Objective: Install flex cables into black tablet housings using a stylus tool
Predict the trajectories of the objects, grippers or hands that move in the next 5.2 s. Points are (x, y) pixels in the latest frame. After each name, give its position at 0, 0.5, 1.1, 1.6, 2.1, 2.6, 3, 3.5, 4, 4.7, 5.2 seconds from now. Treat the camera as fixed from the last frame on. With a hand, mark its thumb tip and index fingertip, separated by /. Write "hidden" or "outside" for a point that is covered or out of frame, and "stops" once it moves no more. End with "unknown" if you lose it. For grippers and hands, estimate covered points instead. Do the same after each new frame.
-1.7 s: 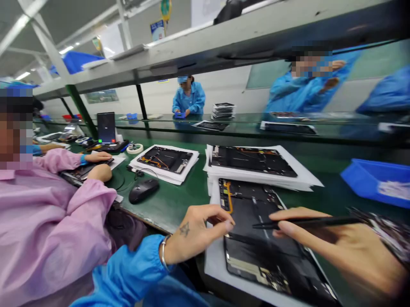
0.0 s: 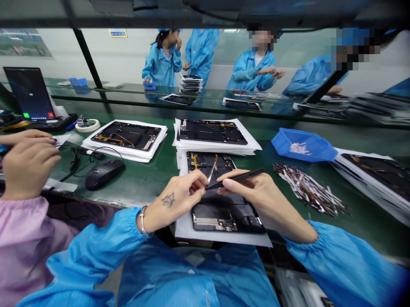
black stylus tool: (234, 180) (234, 180) (237, 183) (238, 184) (230, 191) (221, 186) stops
thin brown flex cable: (212, 171) (213, 174) (220, 173) (215, 173) (199, 180) stops
left hand: (202, 191)/(208, 189) (201, 193)/(213, 182) (200, 194)/(217, 178) (200, 194)/(216, 178) (179, 209)/(189, 207) (183, 205)/(195, 203) (183, 199)/(193, 198) (184, 197)/(193, 196) (184, 200)/(194, 197) (183, 200)/(193, 199) (178, 199)/(193, 198)
right hand: (219, 181)/(217, 185) (218, 182)/(218, 187) (219, 186)/(217, 189) (221, 185)/(220, 190) (217, 190)/(217, 197) (208, 185)/(210, 191) (208, 182)/(210, 189) (205, 182)/(208, 188) stops

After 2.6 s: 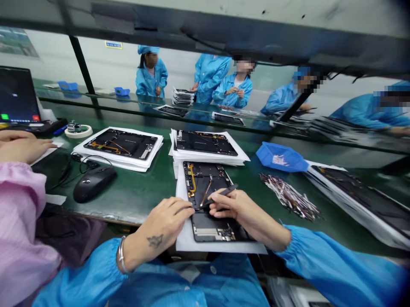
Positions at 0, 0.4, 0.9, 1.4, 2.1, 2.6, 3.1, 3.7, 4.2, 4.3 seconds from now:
left hand: (183, 217)/(194, 214) (182, 211)/(192, 209) (183, 208)/(192, 207) (183, 212)/(193, 208) (183, 211)/(192, 210) (178, 211)/(192, 209) (178, 210)/(192, 208) (178, 211)/(192, 209) (181, 212)/(192, 209) (182, 212)/(192, 209)

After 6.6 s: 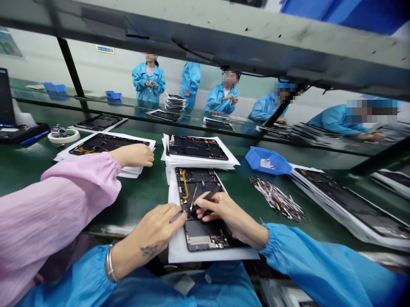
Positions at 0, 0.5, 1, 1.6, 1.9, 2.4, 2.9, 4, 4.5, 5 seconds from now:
black stylus tool: (203, 201) (203, 201) (204, 200) (256, 211) (256, 222) (269, 227) (251, 231) (386, 217) (404, 226) outside
black tablet housing on white sheet: (205, 206) (205, 206) (205, 206) (211, 208) (205, 207) (205, 142) (200, 135) (197, 139) stops
black tablet housing on white sheet: (349, 201) (349, 201) (349, 201) (349, 201) (349, 201) (349, 201) (349, 201) (349, 201) (349, 201) outside
thin brown flex cable: (193, 197) (193, 197) (193, 197) (193, 197) (192, 193) (208, 131) (206, 128) hidden hidden hidden
left hand: (175, 220)/(186, 217) (174, 218)/(185, 218) (179, 222)/(186, 221) (177, 201)/(177, 179) (196, 189)/(186, 184) (211, 104)/(212, 105) (209, 123)/(207, 124) unknown
right hand: (192, 200)/(195, 208) (193, 199)/(194, 208) (193, 199)/(195, 206) (246, 208)/(233, 207) (250, 223)/(229, 219) (260, 233)/(250, 231) (241, 232)/(235, 236) (358, 213)/(367, 212) (382, 230)/(388, 229) outside

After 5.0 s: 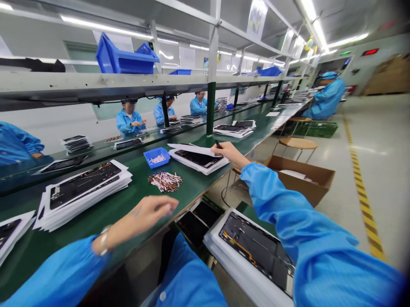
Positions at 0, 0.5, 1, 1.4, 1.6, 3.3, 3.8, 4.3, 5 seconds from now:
black stylus tool: (219, 147) (211, 159) (202, 167) (187, 181) (153, 190) hidden (167, 166) (140, 170) (110, 196)
black tablet housing on white sheet: (195, 153) (202, 148) (190, 121) (112, 247) (96, 252) (93, 247) stops
thin brown flex cable: hidden hidden hidden hidden hidden hidden hidden (130, 184) (89, 225)
left hand: (171, 210)/(178, 208) (202, 144)/(203, 146) (189, 122)/(189, 119) (87, 269)/(92, 257) (75, 275)/(83, 261) unknown
right hand: (210, 148)/(213, 155) (211, 160)/(208, 161) (220, 168)/(212, 166) (180, 179)/(169, 176) (142, 189)/(133, 186) (151, 177)/(159, 178) (159, 172)/(164, 173) (127, 179)/(136, 185) (70, 263)/(61, 269)

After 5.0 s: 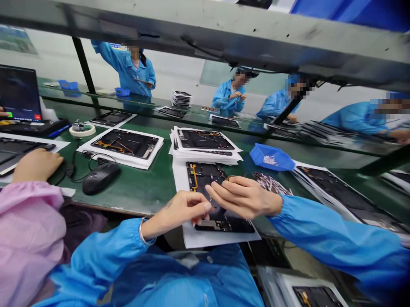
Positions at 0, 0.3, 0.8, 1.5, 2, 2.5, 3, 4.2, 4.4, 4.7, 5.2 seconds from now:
black stylus tool: (279, 172) (262, 178) (243, 186) (232, 179) (223, 170) (220, 170) (218, 171) (225, 193) (224, 192) (218, 205) (214, 224)
thin brown flex cable: (226, 178) (203, 183) (208, 175) (222, 167) (215, 162) (211, 166) (209, 166) (203, 180) (202, 179) (207, 194) (212, 201)
left hand: (213, 203)/(207, 214) (194, 190)/(189, 201) (195, 189)/(192, 198) (184, 176)/(187, 169) (192, 188)/(197, 191) (193, 185)/(195, 189) (196, 189)/(196, 193) (197, 198)/(197, 202) (195, 198)/(195, 202) (189, 208)/(194, 209) (191, 227)/(200, 230)
right hand: (220, 200)/(205, 195) (236, 174)/(232, 171) (225, 177)/(220, 180) (208, 180)/(218, 194) (202, 171)/(206, 187) (199, 173)/(201, 185) (198, 172)/(206, 189) (218, 192)/(213, 193) (215, 189)/(211, 191) (207, 204)/(203, 201) (205, 218)/(194, 210)

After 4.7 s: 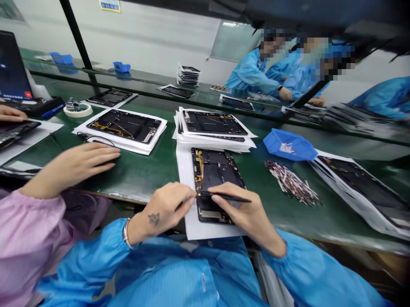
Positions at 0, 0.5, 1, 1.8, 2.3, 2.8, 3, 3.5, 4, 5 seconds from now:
black stylus tool: (225, 197) (220, 218) (217, 224) (219, 220) (230, 190) (231, 187) (233, 188) (230, 186) (229, 187) (221, 181)
thin brown flex cable: (213, 185) (220, 192) (224, 195) (225, 195) (203, 179) (210, 176) (211, 176) (211, 178) (211, 176) (208, 177)
left hand: (192, 199)/(198, 200) (193, 219)/(203, 221) (195, 218)/(202, 222) (196, 219)/(201, 221) (199, 187)/(199, 193) (199, 188)/(200, 196) (200, 189)/(200, 197) (199, 189)/(199, 197) (198, 191)/(200, 197) (186, 193)/(198, 191)
right hand: (213, 195)/(208, 192) (209, 209)/(198, 202) (209, 214)/(197, 201) (209, 211)/(199, 202) (219, 189)/(215, 186) (222, 185)/(217, 185) (222, 185)/(218, 184) (219, 184)/(215, 185) (220, 184)/(216, 186) (213, 178)/(214, 185)

